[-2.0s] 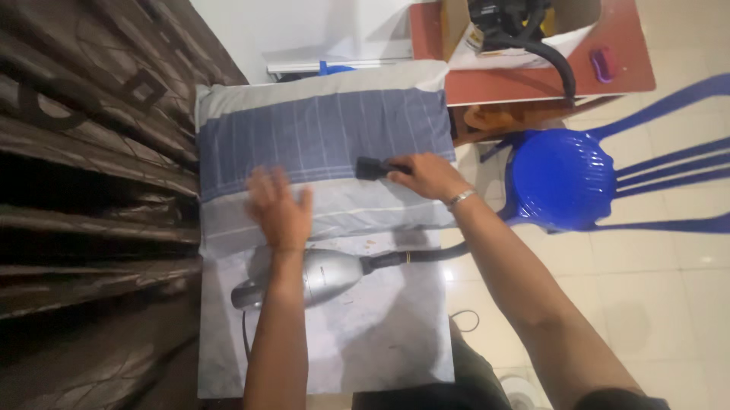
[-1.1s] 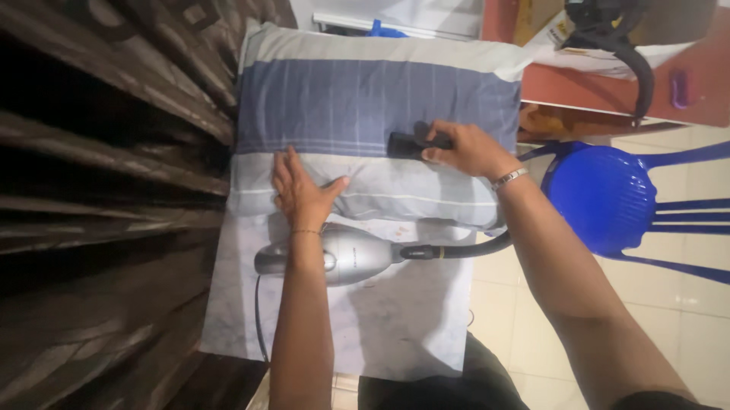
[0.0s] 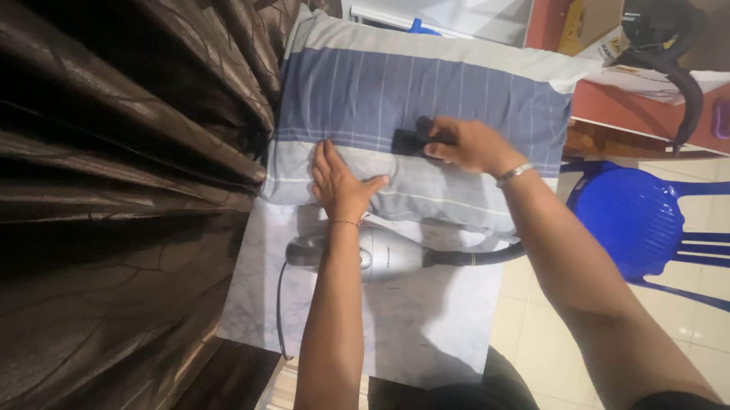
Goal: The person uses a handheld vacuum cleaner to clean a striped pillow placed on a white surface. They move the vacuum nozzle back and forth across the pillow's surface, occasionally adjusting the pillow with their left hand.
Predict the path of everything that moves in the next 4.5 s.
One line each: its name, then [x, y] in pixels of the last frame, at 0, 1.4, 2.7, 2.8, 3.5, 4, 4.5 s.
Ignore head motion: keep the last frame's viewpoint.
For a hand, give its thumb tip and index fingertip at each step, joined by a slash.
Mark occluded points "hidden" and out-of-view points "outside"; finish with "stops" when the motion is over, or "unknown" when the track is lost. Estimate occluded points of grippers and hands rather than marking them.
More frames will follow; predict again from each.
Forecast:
left hand: [386, 178]/[325, 141] [321, 126]/[322, 128] [379, 164]/[337, 122] [382, 176]/[332, 128] [386, 178]/[326, 134] stops
right hand: [425, 150]/[433, 138] [435, 150]/[437, 148] [519, 172]/[528, 150] [514, 168]/[520, 147] [447, 164]/[451, 144] [425, 163]/[427, 142] [394, 158]/[394, 136]

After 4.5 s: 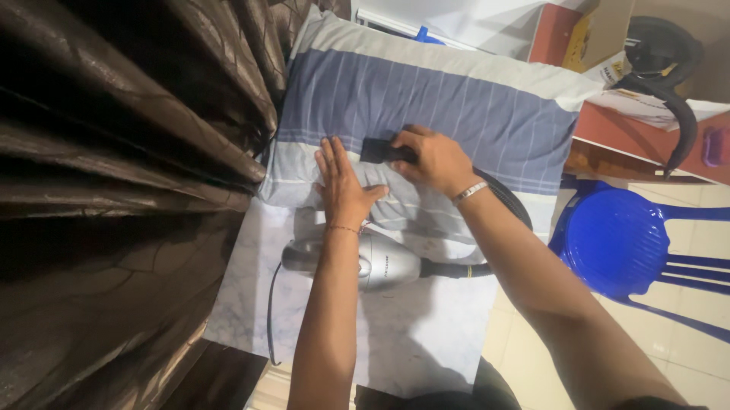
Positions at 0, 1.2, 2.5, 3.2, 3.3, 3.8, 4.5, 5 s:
silver handheld vacuum cleaner with black hose and nozzle: [376, 261] [378, 263] [476, 280] [429, 199] [434, 183] [416, 163] [480, 248] [495, 315]
left hand: [387, 190]/[332, 139] [359, 268]/[342, 251] [496, 335]/[491, 331] [469, 219]/[472, 213] [472, 194]/[475, 195] [470, 142]/[477, 153] [525, 256]/[526, 266] [541, 337]/[541, 345]
right hand: [395, 167]/[396, 146] [542, 216]/[555, 200] [531, 174]/[525, 164] [440, 88]/[433, 65] [443, 78]/[433, 58] [388, 69]/[380, 55] [480, 135]/[465, 111] [502, 200]/[492, 173]

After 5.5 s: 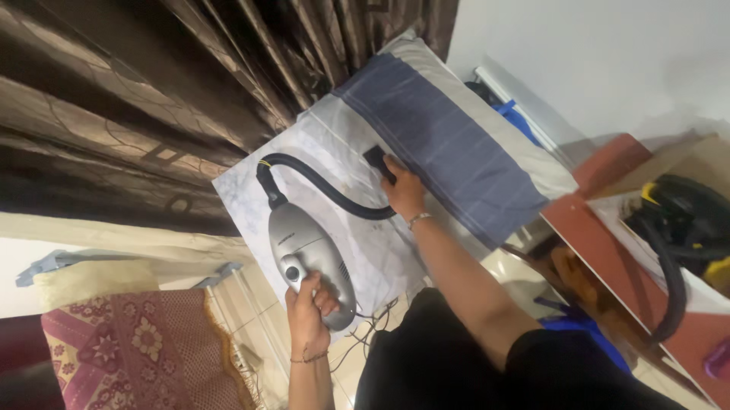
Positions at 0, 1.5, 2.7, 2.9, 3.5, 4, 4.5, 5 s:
silver handheld vacuum cleaner with black hose and nozzle: [307, 256] [389, 231] [385, 275] [366, 265] [329, 239] [410, 222] [434, 197] [433, 202]
left hand: [316, 275]/[318, 281] [394, 256]/[384, 266] [397, 295]/[395, 305] [381, 285]/[381, 295] [354, 244]/[355, 254] [436, 237]/[434, 251] [468, 200]/[466, 215] [458, 207]/[459, 214]
right hand: [384, 179]/[386, 156] [512, 216]/[534, 208] [463, 216]/[468, 189] [433, 199]/[433, 174] [371, 132]/[368, 111] [489, 151]/[489, 131] [485, 132]/[479, 115] [455, 110]/[450, 89]

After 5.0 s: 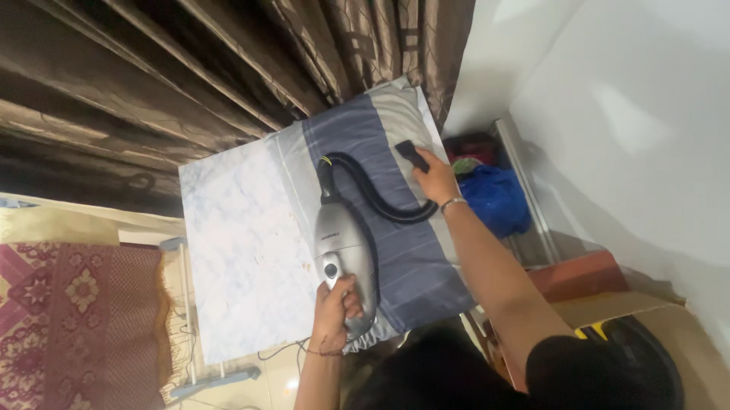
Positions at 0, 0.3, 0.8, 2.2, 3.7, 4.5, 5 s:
silver handheld vacuum cleaner with black hose and nozzle: [343, 256] [338, 260] [267, 313] [206, 263] [218, 290] [307, 312] [279, 331]
left hand: [351, 275]/[351, 282] [339, 284]/[338, 293] [257, 352]/[252, 361] [187, 291]/[182, 297] [178, 324]/[171, 328] [288, 363]/[278, 368] [255, 379]/[247, 382]
right hand: [414, 169]/[416, 146] [428, 190]/[432, 167] [376, 266]/[386, 240] [330, 222]/[342, 201] [345, 321]/[369, 311] [456, 305]/[479, 299] [395, 336]/[413, 327]

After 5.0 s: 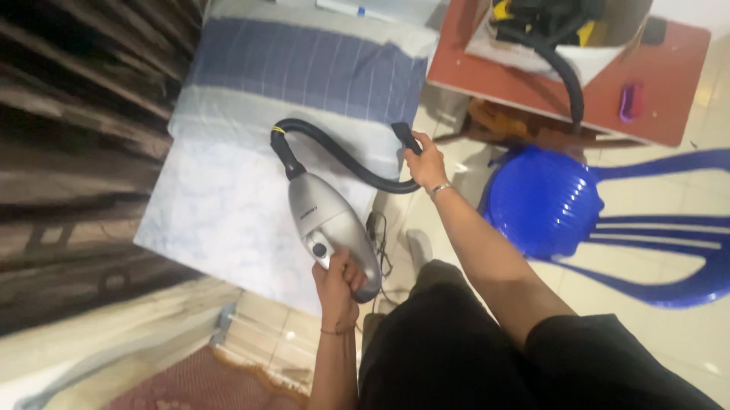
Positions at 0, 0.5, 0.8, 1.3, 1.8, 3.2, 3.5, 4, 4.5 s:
silver handheld vacuum cleaner with black hose and nozzle: [330, 228] [316, 259] [279, 261] [227, 255] [264, 240] [261, 212] [296, 174] [310, 125] [301, 137]
left hand: [344, 250]/[343, 261] [326, 282]/[325, 292] [290, 278]/[292, 285] [246, 254]/[250, 264] [284, 246]/[287, 250] [272, 199]/[280, 207] [307, 166]/[314, 176] [323, 104]/[330, 119] [307, 123]/[312, 132]
right hand: [407, 151]/[411, 135] [384, 184]/[386, 160] [331, 174]/[322, 150] [227, 137]/[211, 122] [278, 131]/[260, 111] [238, 102]/[218, 88] [308, 65]/[295, 45] [332, 41]/[323, 28] [261, 40]/[250, 31]

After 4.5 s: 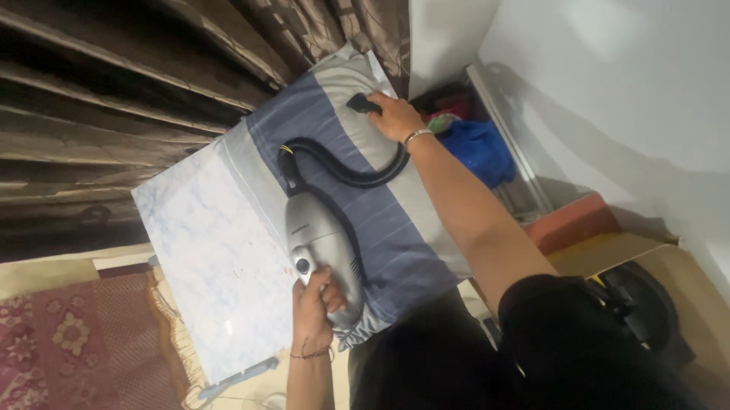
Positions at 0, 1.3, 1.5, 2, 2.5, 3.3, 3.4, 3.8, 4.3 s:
silver handheld vacuum cleaner with black hose and nozzle: [321, 251] [260, 345] [218, 328] [177, 291] [204, 324] [162, 275] [142, 264] [132, 232] [197, 266]
left hand: [326, 269]/[324, 278] [253, 386]/[248, 393] [214, 369]/[212, 374] [163, 332]/[162, 338] [170, 372]/[164, 376] [136, 324]/[134, 322] [115, 306]/[114, 305] [87, 274]/[86, 273] [133, 311]/[133, 307]
right hand: [371, 117]/[370, 98] [375, 273]/[379, 249] [326, 227]/[330, 203] [301, 179]/[303, 158] [352, 295]/[368, 284] [298, 232]/[309, 228] [281, 217]/[294, 213] [279, 244]/[291, 244] [325, 339]/[336, 342]

